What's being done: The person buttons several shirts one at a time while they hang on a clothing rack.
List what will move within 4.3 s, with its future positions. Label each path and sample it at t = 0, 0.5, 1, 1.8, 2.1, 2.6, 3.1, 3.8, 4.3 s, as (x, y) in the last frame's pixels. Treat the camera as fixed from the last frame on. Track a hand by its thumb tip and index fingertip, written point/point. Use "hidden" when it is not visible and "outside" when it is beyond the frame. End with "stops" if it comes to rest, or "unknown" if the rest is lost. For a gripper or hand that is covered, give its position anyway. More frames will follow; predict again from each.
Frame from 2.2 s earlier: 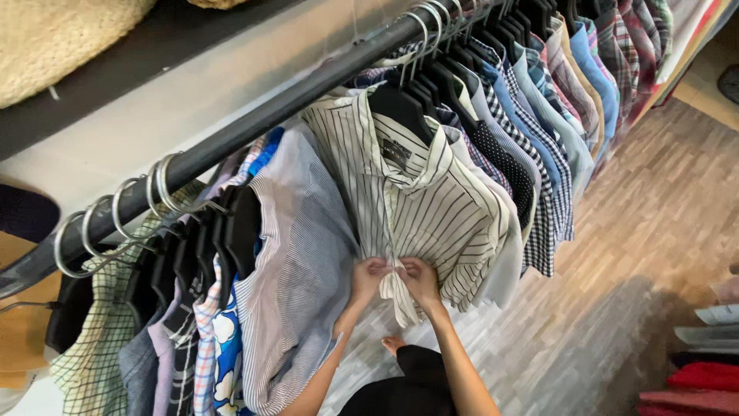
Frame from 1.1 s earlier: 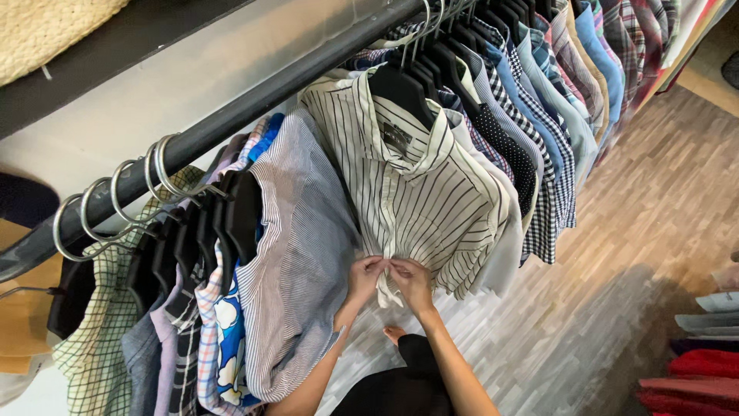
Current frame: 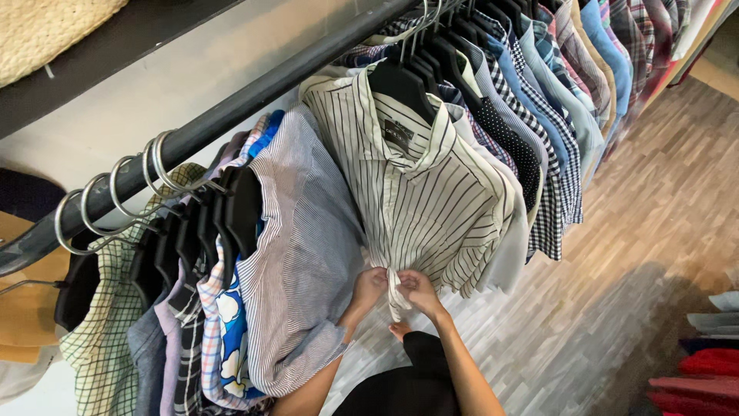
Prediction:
left hand: (389, 281)/(391, 273) (388, 279)/(380, 273) (389, 276)/(382, 270) (388, 292)/(386, 284) (390, 299)/(389, 295) (387, 292)/(382, 291) stops
right hand: (395, 287)/(396, 273) (394, 276)/(396, 272) (391, 281)/(394, 272) (390, 291)/(392, 279) (391, 297)/(393, 284) (392, 293)/(394, 294) (391, 291)/(391, 293) (387, 293)/(388, 286) (385, 291)/(386, 286)

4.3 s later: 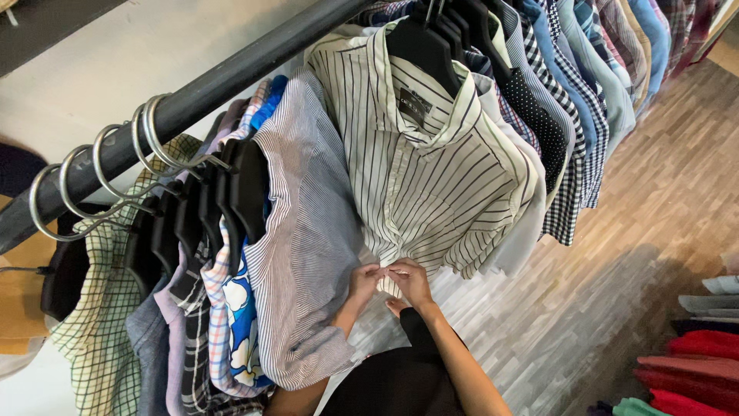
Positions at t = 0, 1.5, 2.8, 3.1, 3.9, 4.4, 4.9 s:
cream shirt with black stripes: (425, 173) (428, 173) (329, 208) (300, 221) (308, 201) stops
light grey shirt: (528, 226) (528, 226) (528, 226) (528, 226) (448, 161) (447, 163) (448, 168)
left hand: (388, 269)/(382, 266) (379, 299)/(373, 297) (430, 392)/(432, 383) (356, 310)/(330, 284) (407, 134)/(411, 127) (407, 136)/(412, 134) (420, 141)/(425, 140)
right hand: (386, 271)/(387, 266) (392, 302)/(394, 291) (320, 296)/(316, 233) (293, 302)/(295, 240) (420, 152)/(428, 137) (425, 144)/(425, 140) (430, 148)/(429, 143)

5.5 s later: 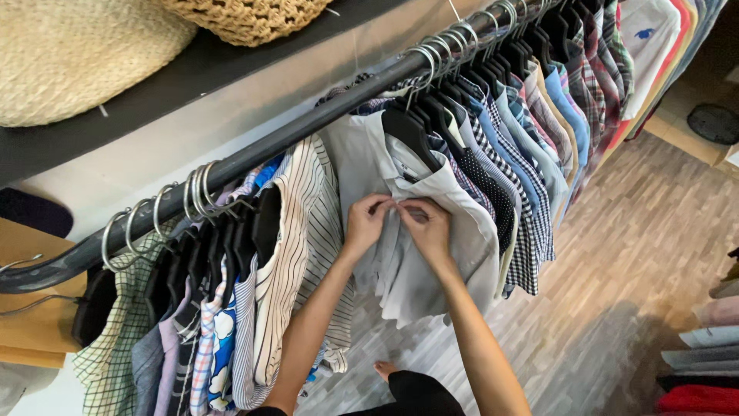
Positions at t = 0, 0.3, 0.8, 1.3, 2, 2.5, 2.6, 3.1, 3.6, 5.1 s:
left hand: (390, 200)/(395, 199) (389, 201)/(394, 202) (387, 205)/(391, 201) (391, 221)/(391, 218) (394, 231)/(395, 230) (388, 230)/(390, 230) (386, 231)/(389, 231) (388, 243)/(389, 236) (387, 238)/(390, 235) (381, 259)/(385, 258)
right hand: (395, 207)/(398, 203) (398, 210)/(401, 207) (397, 224)/(405, 215) (404, 230)/(406, 226) (401, 234)/(398, 228) (391, 236)/(393, 233) (391, 238)/(392, 234) (397, 247)/(401, 241) (402, 253)/(405, 245) (387, 264)/(388, 257)

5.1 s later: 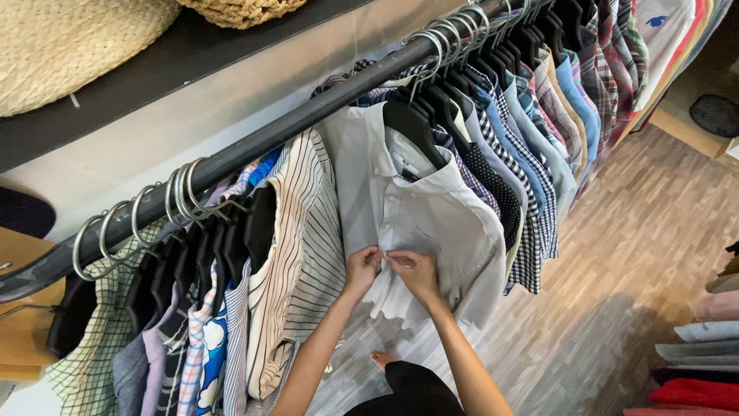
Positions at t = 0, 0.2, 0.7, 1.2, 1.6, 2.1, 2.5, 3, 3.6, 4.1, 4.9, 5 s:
left hand: (380, 254)/(385, 253) (384, 254)/(386, 253) (385, 267)/(387, 260) (387, 274)/(385, 272) (385, 275)/(385, 274) (380, 276)/(378, 273) (381, 288)/(386, 286) (387, 304)/(386, 294) (375, 300)/(368, 297) (373, 309)/(370, 303) (378, 306)/(372, 303) (378, 305)/(373, 303)
right hand: (387, 260)/(388, 253) (390, 260)/(393, 252) (399, 266)/(398, 253) (395, 273)/(396, 270) (390, 280)/(390, 273) (385, 282)/(384, 276) (381, 299)/(389, 280) (388, 302)/(389, 290) (391, 302)/(392, 296) (380, 308)/(382, 305) stops

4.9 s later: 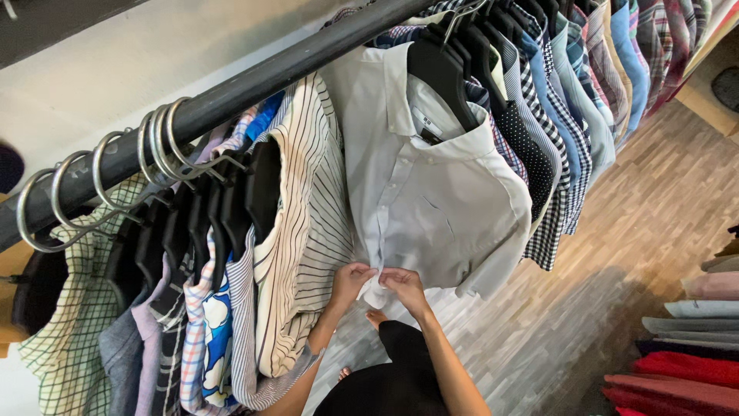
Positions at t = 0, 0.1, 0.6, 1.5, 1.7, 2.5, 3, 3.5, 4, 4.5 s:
light grey shirt: (430, 187) (430, 188) (431, 187) (434, 190) (433, 189) (435, 188) (433, 189) (431, 188) (429, 200) (399, 206)
left hand: (378, 272)/(372, 268) (378, 271)/(372, 269) (376, 273)/(370, 271) (369, 301)/(361, 297) (370, 304)/(363, 299) (365, 300)/(361, 298) (369, 302)/(367, 302) (363, 298)/(364, 300) (335, 301)/(315, 283) (350, 375)/(350, 362)
right hand: (380, 278)/(381, 270) (378, 278)/(380, 270) (374, 275)/(375, 270) (373, 304)/(379, 299) (372, 304)/(378, 300) (367, 305)/(369, 303) (366, 304)/(369, 298) (370, 305)/(368, 304) (450, 273)/(459, 258) (420, 210)/(427, 184)

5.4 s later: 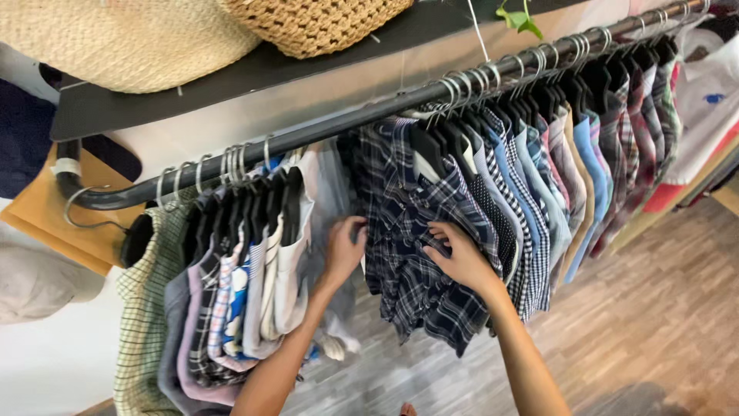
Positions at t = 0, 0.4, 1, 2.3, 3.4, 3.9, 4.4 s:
navy plaid shirt: (425, 237) (430, 219) (422, 215) (418, 215) (425, 224) stops
left hand: (364, 227)/(364, 218) (401, 202)/(405, 197) (405, 197)/(408, 193) (407, 210)/(406, 208) (406, 229)/(405, 225) (403, 233)/(405, 233) (403, 234)/(402, 233)
right hand: (425, 249)/(428, 223) (425, 226)/(423, 214) (404, 209)/(416, 201) (406, 219)/(410, 213) (409, 237)/(410, 234) stops

